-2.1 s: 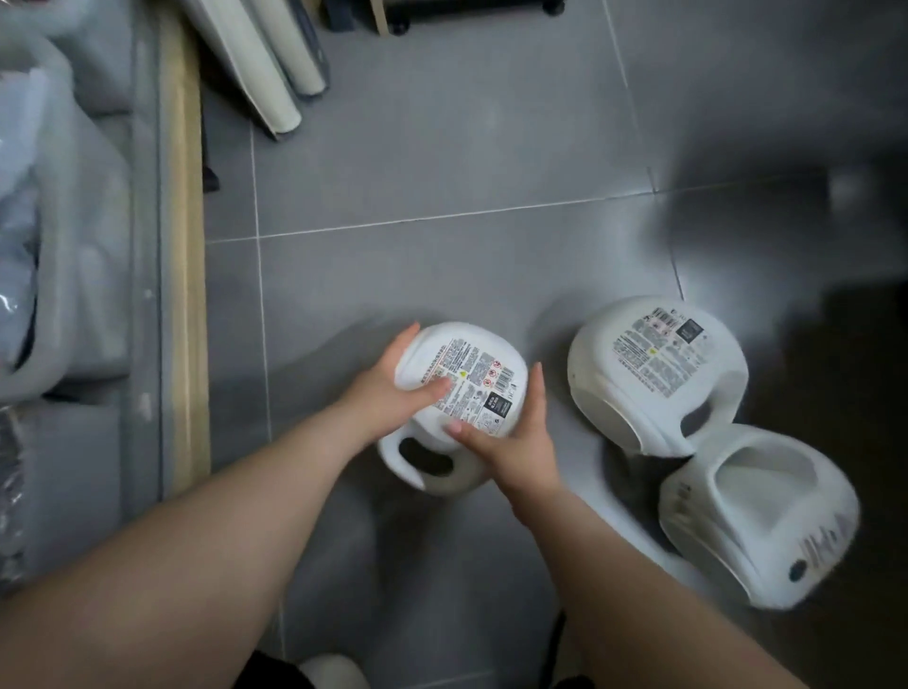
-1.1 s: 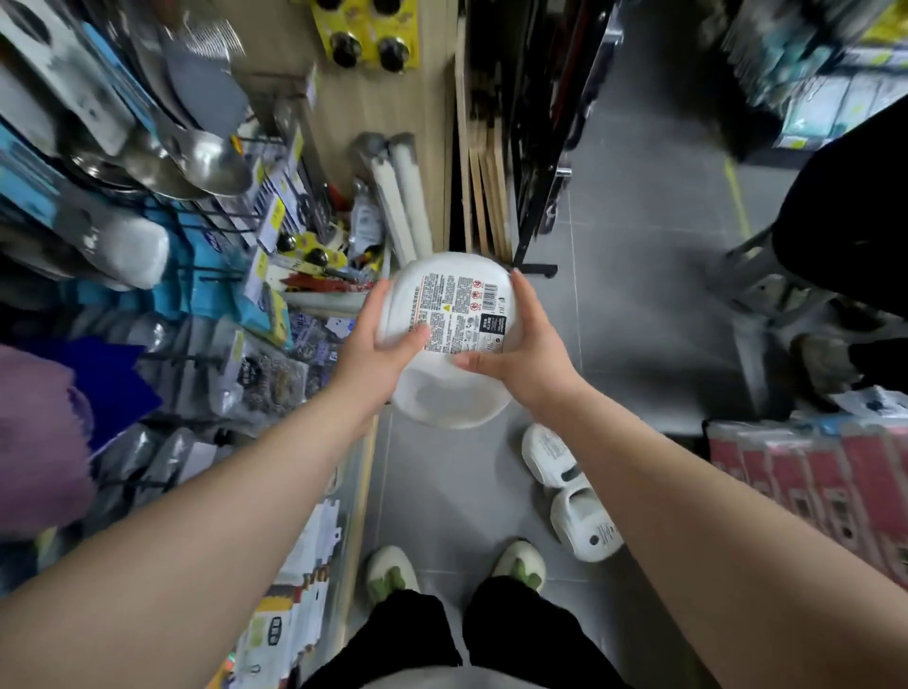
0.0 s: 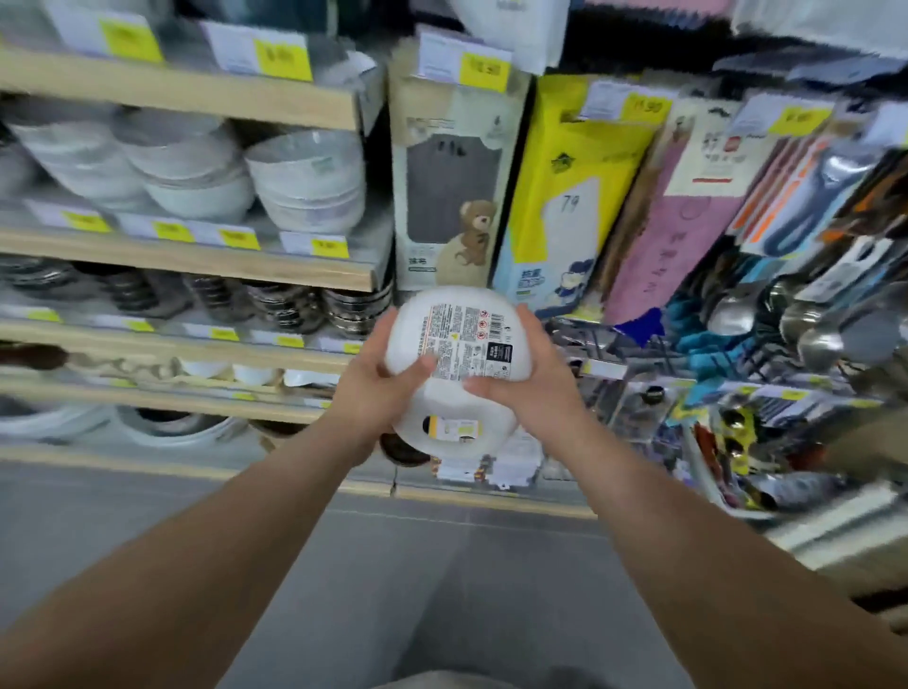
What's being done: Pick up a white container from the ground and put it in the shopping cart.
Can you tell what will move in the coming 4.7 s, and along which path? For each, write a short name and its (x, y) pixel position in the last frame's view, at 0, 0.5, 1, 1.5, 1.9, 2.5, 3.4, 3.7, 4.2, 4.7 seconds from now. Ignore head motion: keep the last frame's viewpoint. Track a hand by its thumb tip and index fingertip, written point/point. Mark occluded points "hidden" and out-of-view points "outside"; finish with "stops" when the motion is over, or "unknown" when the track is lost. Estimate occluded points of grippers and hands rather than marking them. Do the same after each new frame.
white plastic jug with handle: (457, 371) outside outside outside outside outside outside outside outside outside
left hand: (434, 355)/(415, 312) outside outside outside outside outside outside outside outside outside
right hand: (457, 390)/(499, 312) outside outside outside outside outside outside outside outside outside

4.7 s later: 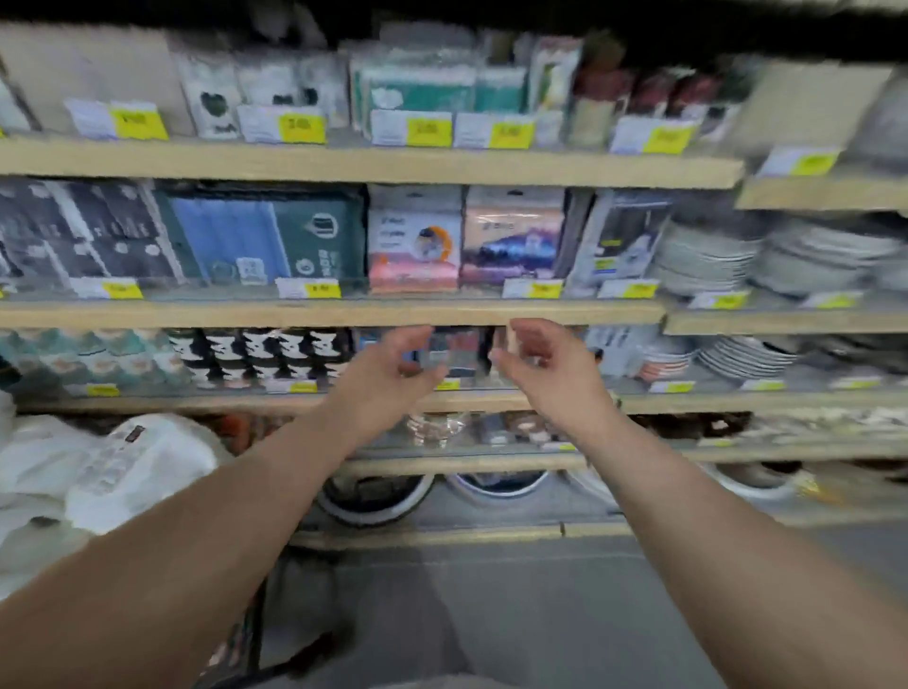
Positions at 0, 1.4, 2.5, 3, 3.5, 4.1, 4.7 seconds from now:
left hand: (445, 363)/(437, 325) outside outside outside outside outside outside
right hand: (489, 353)/(506, 328) outside outside outside outside outside outside

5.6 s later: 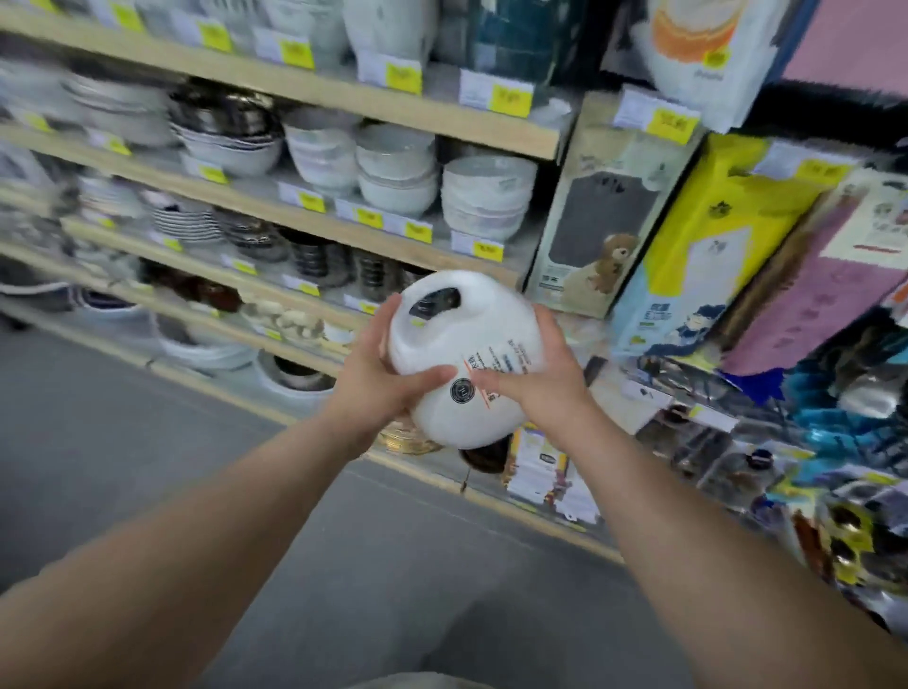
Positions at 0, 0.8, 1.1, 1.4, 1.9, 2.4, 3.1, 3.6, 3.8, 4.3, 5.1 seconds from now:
white plastic jug with handle: (465, 358) outside outside outside outside outside outside outside outside outside hidden
left hand: (453, 372)/(415, 299) outside outside outside outside outside outside outside outside outside outside
right hand: (469, 382)/(511, 310) outside outside outside outside outside outside outside outside outside outside

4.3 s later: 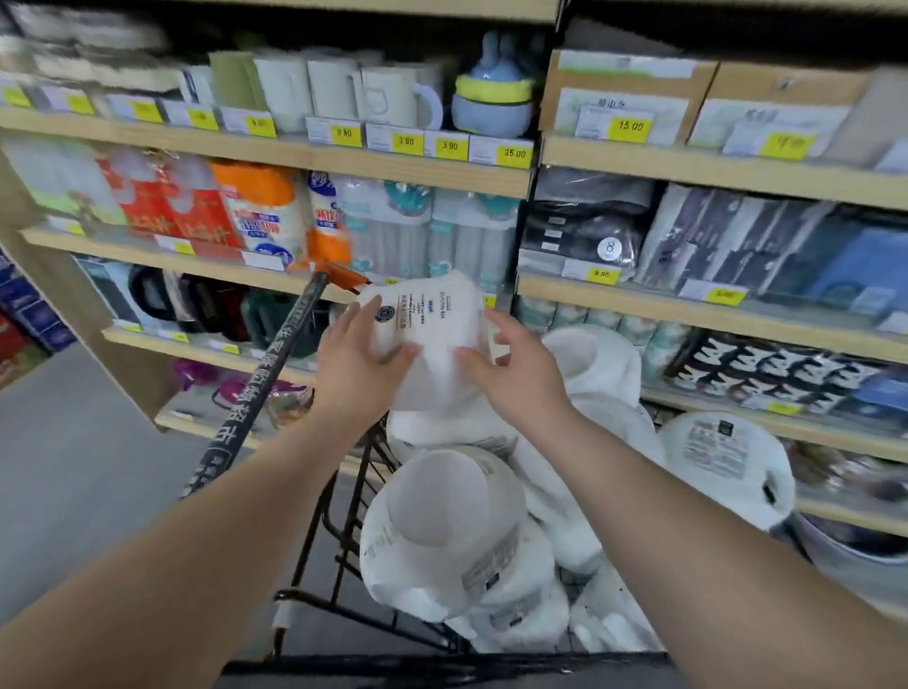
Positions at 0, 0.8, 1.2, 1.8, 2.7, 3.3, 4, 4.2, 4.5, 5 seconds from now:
left hand: (412, 339)/(374, 297) outside outside outside outside outside outside outside outside outside
right hand: (457, 349)/(482, 308) outside outside outside unknown

